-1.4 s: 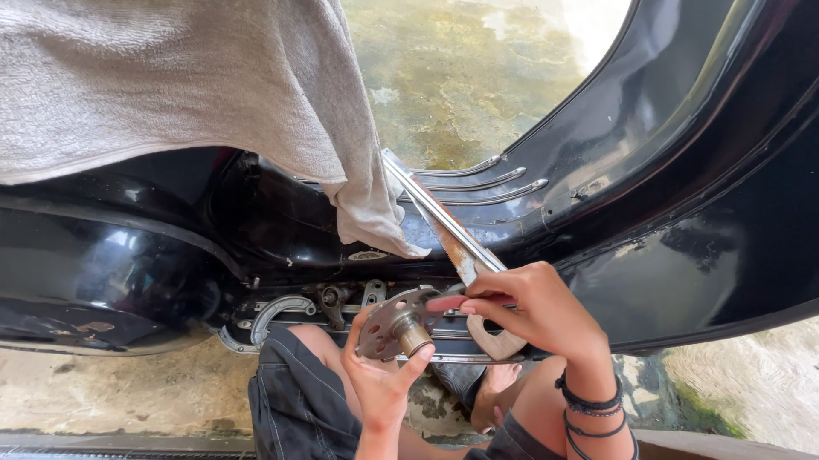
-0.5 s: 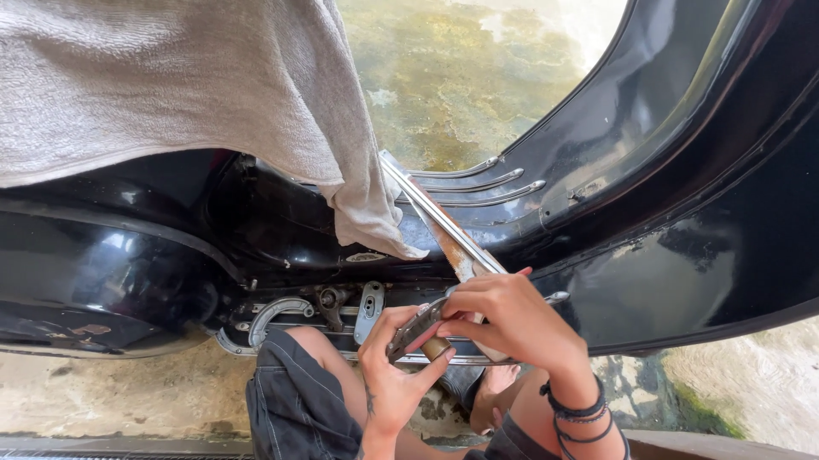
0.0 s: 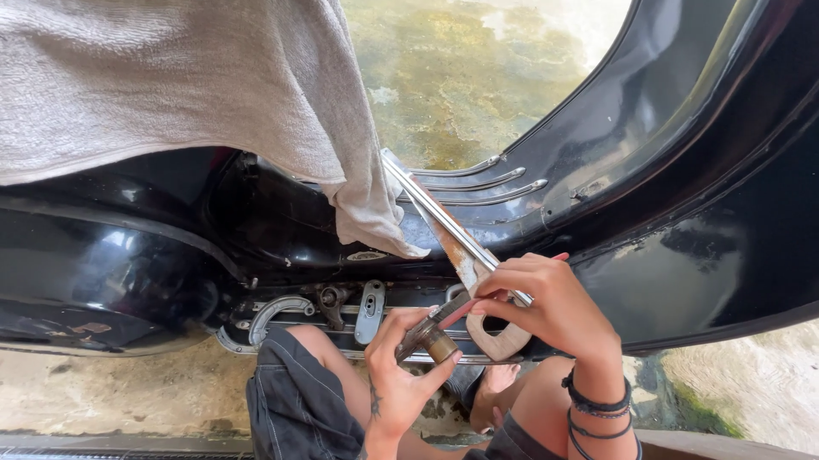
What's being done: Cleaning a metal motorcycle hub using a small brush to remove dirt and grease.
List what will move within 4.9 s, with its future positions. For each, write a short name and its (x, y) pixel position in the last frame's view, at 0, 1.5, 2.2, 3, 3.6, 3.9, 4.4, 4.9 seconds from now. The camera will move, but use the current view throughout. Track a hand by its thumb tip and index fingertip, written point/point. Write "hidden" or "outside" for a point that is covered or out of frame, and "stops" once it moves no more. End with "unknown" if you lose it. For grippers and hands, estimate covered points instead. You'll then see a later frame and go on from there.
perforated round metal hub: (431, 332) (408, 318) (420, 326) (419, 334) (428, 333) stops
small red-handled brush: (489, 295) (474, 300) (481, 274) (490, 292) (480, 308) (504, 286) (474, 312) (475, 310)
left hand: (459, 356)/(435, 315) (409, 345)/(371, 292) (437, 364)/(407, 309) (448, 373)/(400, 340) (460, 365)/(414, 325) (466, 365)/(414, 309) (464, 368)/(434, 309) (466, 370)/(431, 311)
right hand: (477, 313)/(480, 299) (452, 324)/(464, 307) (480, 286)/(476, 272) (467, 309)/(485, 304) (454, 325)/(476, 315) (479, 303)/(497, 297) (448, 331)/(471, 320) (448, 329)/(470, 317)

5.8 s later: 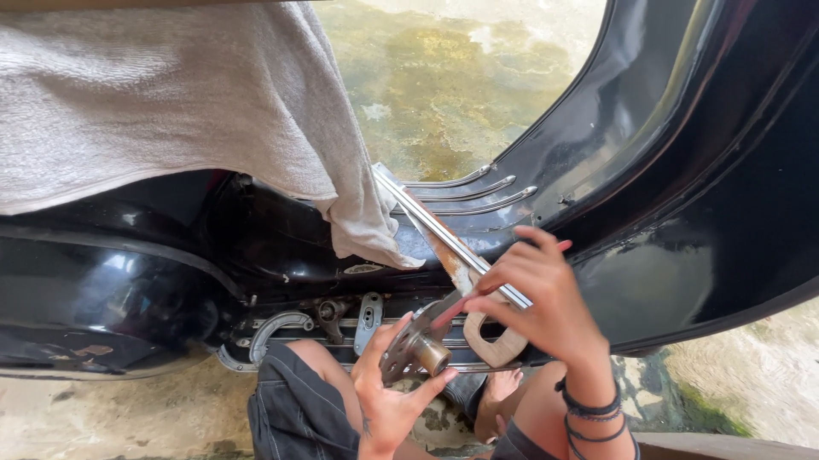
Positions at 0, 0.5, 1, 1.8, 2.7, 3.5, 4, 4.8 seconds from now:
perforated round metal hub: (421, 341) (416, 345) (408, 342) (403, 341) (405, 340) (436, 339) (421, 337) (405, 335)
small red-handled brush: (494, 286) (460, 315) (484, 289) (468, 310) (475, 288) (475, 297) (493, 286) (494, 294)
left hand: (455, 372)/(411, 319) (454, 374)/(403, 320) (446, 374)/(391, 324) (440, 374)/(384, 325) (434, 376)/(377, 322) (453, 385)/(445, 336) (442, 378)/(422, 325) (432, 371)/(404, 321)
right hand: (470, 304)/(485, 297) (436, 330)/(456, 321) (464, 303)/(479, 298) (454, 321)/(463, 316) (468, 293)/(472, 292) (443, 320)/(477, 310) (466, 331)/(471, 270) (454, 306)/(482, 302)

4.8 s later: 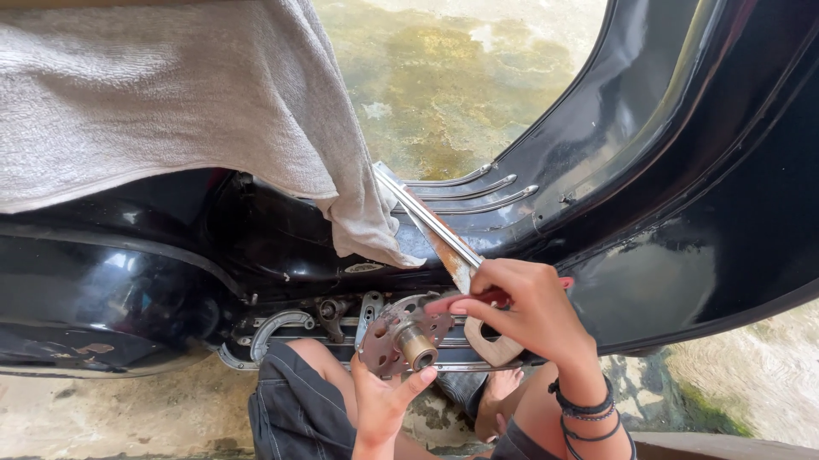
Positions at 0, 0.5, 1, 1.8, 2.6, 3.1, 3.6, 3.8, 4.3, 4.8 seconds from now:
small red-handled brush: (495, 295) (480, 308) (484, 308) (506, 297) (503, 300) (474, 319) (491, 305) (477, 316) (484, 312) (509, 299)
right hand: (455, 307)/(483, 303) (440, 322)/(472, 316) (444, 323)/(474, 316) (466, 306)/(498, 308) (464, 308)/(493, 308) (435, 335)/(464, 326) (454, 316)/(488, 313) (438, 332)/(464, 324) (444, 326)/(475, 320) (470, 307)/(501, 311)

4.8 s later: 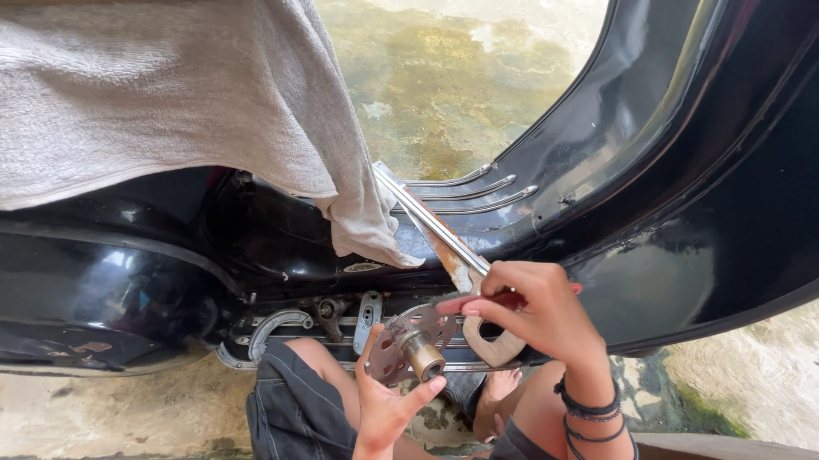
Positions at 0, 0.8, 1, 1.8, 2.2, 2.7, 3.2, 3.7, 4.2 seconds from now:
small red-handled brush: (505, 299) (492, 311) (498, 306) (506, 306) (506, 306) (497, 311) (480, 323) (512, 302) (508, 304)
right hand: (467, 307)/(498, 311) (455, 322)/(483, 318) (458, 321)/(486, 317) (470, 317)/(496, 313) (469, 314)/(496, 313) (455, 325)/(485, 321) (444, 342)/(472, 331) (474, 313)/(501, 311) (469, 314)/(495, 312)

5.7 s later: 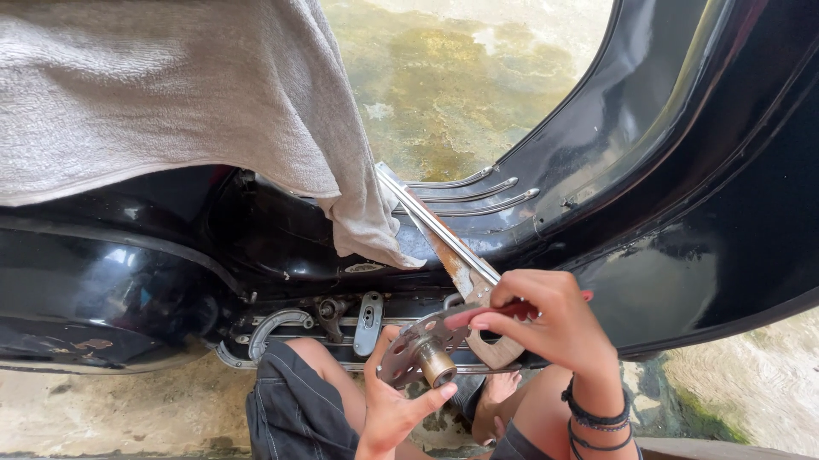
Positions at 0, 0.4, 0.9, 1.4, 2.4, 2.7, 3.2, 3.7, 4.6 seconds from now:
small red-handled brush: (514, 309) (505, 316) (488, 328) (516, 312) (502, 316) (489, 323) (515, 304) (510, 303) (485, 309)
right hand: (478, 320)/(504, 316) (464, 331)/(496, 327) (453, 349)/(479, 337) (479, 325)/(505, 319) (462, 332)/(490, 326) (450, 341)/(479, 331) (474, 316)/(502, 311) (472, 314)/(496, 309) (457, 319)/(475, 314)

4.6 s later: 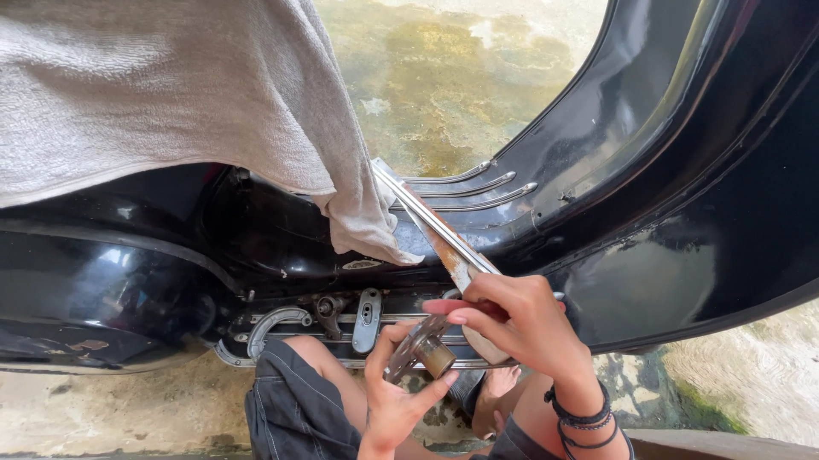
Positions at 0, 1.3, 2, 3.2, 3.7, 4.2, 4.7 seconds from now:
perforated round metal hub: (422, 345) (432, 344) (431, 348) (492, 368) (549, 256) (538, 228) (535, 227)
small red-handled brush: (484, 307) (501, 287) (509, 276) (619, 322) (647, 281) (614, 299) (602, 275)
left hand: (454, 377)/(425, 337) (458, 379)/(432, 340) (457, 383)/(432, 339) (502, 408)/(472, 321) (506, 226)/(485, 219) (494, 219)/(521, 212) (497, 218)/(539, 198)
right hand: (455, 316)/(474, 311) (463, 307)/(481, 301) (472, 289)/(494, 291) (623, 328)/(598, 305) (670, 280)/(687, 257) (609, 290)/(611, 263) (610, 275)/(601, 256)

